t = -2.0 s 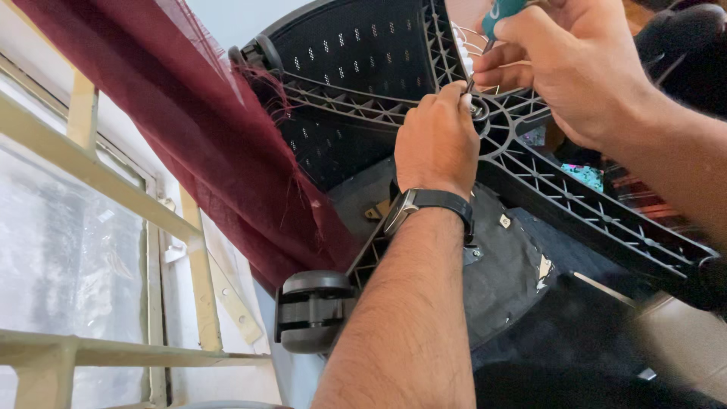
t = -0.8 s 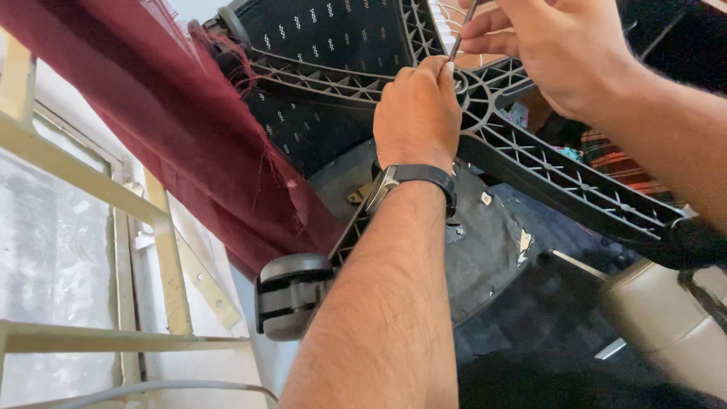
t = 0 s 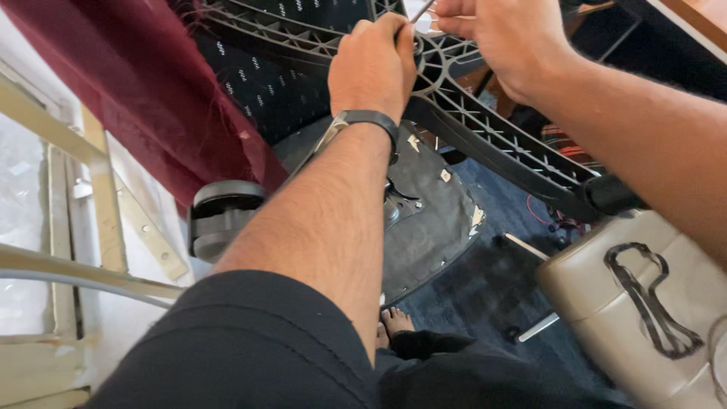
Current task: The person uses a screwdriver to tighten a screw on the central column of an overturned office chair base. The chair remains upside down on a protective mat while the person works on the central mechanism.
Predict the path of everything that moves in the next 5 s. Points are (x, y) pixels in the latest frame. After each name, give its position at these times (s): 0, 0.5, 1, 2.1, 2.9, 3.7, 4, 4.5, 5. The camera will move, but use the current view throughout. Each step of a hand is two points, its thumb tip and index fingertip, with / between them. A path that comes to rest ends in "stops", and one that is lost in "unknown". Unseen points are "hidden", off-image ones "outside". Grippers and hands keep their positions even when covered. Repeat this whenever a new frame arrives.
teal and grey screwdriver: (424, 9) (419, 15) (449, 5) (508, 14) (477, 28) (476, 23) (421, 40) (392, 30) (412, 38)
left hand: (410, 28)/(403, 25) (415, 34)/(404, 32) (411, 44)/(402, 36) (470, 78)/(453, 79) (420, 60)/(414, 53) (412, 84)/(376, 35) (402, 70)/(394, 62) (382, 66)/(379, 61) (397, 62)/(391, 57)
right hand: outside outside (442, 31)/(451, 17) (510, 28)/outside (477, 35)/(497, 9) (468, 11)/outside (438, 36)/(447, 4) (402, 33)/outside (416, 8)/(450, 1)

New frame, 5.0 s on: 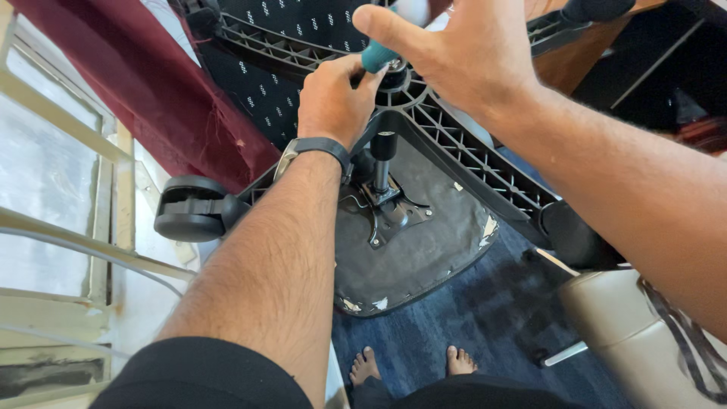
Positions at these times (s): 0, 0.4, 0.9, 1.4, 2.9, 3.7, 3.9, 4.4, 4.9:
teal and grey screwdriver: (386, 45) (377, 45) (379, 35) (384, 24) (379, 11) (360, 12) (366, 13) (359, 17) (353, 6)
left hand: (381, 68)/(378, 63) (385, 72)/(369, 52) (396, 48)/outside (391, 30)/outside (402, 28)/outside (392, 27)/outside (391, 27)/outside (390, 20)/outside (392, 31)/outside
right hand: (372, 21)/(409, 8) (378, 34)/(402, 2) (363, 31)/outside (369, 9)/outside (384, 16)/outside (367, 3)/outside outside outside (365, 4)/outside

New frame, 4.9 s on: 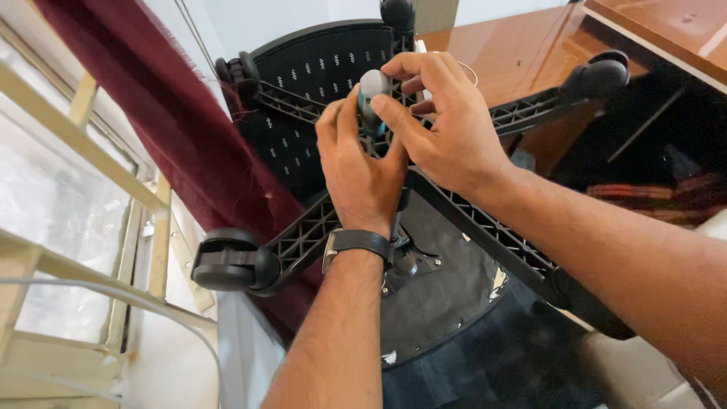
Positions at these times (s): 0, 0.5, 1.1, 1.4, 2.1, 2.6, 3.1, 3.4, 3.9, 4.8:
teal and grey screwdriver: (371, 105) (377, 111) (380, 110) (382, 111) (382, 109) (381, 107) (381, 105) (383, 106) (384, 116) (390, 101)
left hand: (403, 122)/(358, 84) (403, 122)/(356, 81) (405, 124)/(370, 79) (412, 123)/(379, 85) (404, 124)/(374, 86) (416, 121)/(377, 87) (413, 120)/(378, 79) (413, 119)/(374, 76) (416, 121)/(373, 80) (410, 122)/(370, 95)

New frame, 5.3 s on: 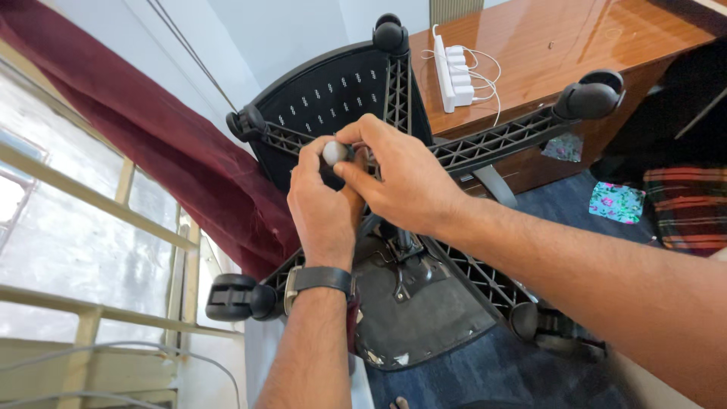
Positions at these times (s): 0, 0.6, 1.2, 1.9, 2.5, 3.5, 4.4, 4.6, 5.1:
teal and grey screwdriver: (336, 159) (337, 162) (340, 152) (337, 152) (336, 143) (352, 136) (333, 140) (333, 147) (337, 139)
left hand: (364, 155)/(334, 141) (359, 162)/(338, 140) (365, 158)/(328, 134) (356, 155)/(335, 132) (352, 148)/(330, 129) (368, 133)/(349, 116) (354, 142)/(304, 108) (363, 145)/(284, 99) (364, 146)/(309, 102)
right hand: (342, 169)/(343, 143) (342, 168)/(343, 133) (330, 162)/(353, 137) (327, 155)/(342, 125) (317, 149)/(354, 132) (331, 136)/(333, 107) (325, 140)/(345, 120) (325, 147)/(321, 124) (330, 144)/(331, 114)

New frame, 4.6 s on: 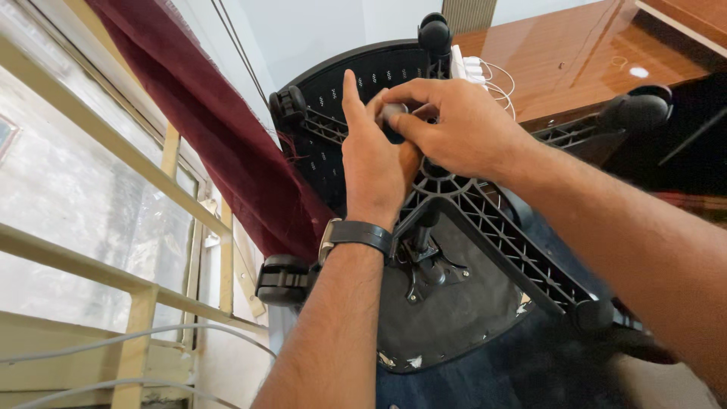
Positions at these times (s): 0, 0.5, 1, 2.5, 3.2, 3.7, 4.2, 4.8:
teal and grey screwdriver: (393, 122) (397, 116) (399, 119) (410, 111) (403, 111) (409, 114) (409, 115) (405, 123)
left hand: (423, 122)/(349, 69) (422, 125)/(370, 77) (425, 119)/(388, 73) (437, 108)/(399, 87) (422, 108)/(403, 84) (423, 114)/(402, 85) (427, 115)/(402, 90) (424, 124)/(399, 88)
right hand: (390, 119)/(381, 99) (394, 116)/(392, 90) (396, 114)/(406, 92) (410, 112)/(417, 86) (411, 109)/(407, 85) (408, 107)/(425, 94) (400, 106)/(413, 91) (400, 118)/(423, 100)

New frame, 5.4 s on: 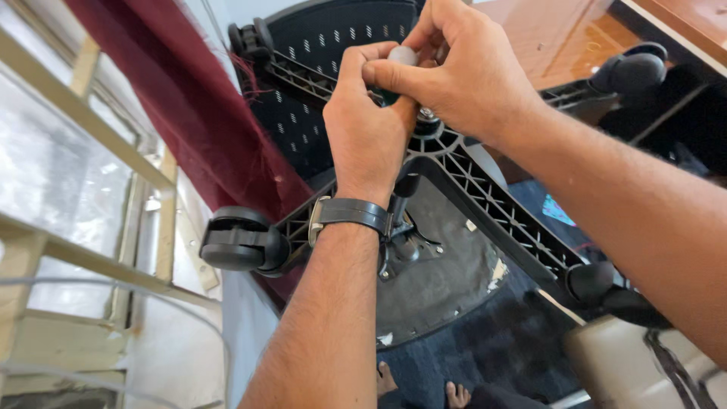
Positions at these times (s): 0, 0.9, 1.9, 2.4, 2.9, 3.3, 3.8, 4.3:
teal and grey screwdriver: (396, 74) (391, 63) (387, 72) (380, 69) (378, 72) (380, 71) (373, 70) (369, 69)
left hand: (419, 75)/(394, 58) (422, 67)/(361, 20) (417, 79)/(372, 51) (410, 72)/(361, 43) (410, 79)/(364, 53) (412, 79)/(358, 45) (404, 74)/(355, 43) (400, 74)/(343, 38)
right hand: (373, 73)/(416, 56) (374, 46)/(382, 40) (367, 53)/(375, 48) (371, 55)/(377, 54) (363, 59)/(370, 53) (368, 55)/(373, 65) (359, 53)/(365, 64) (352, 48)/(354, 61)

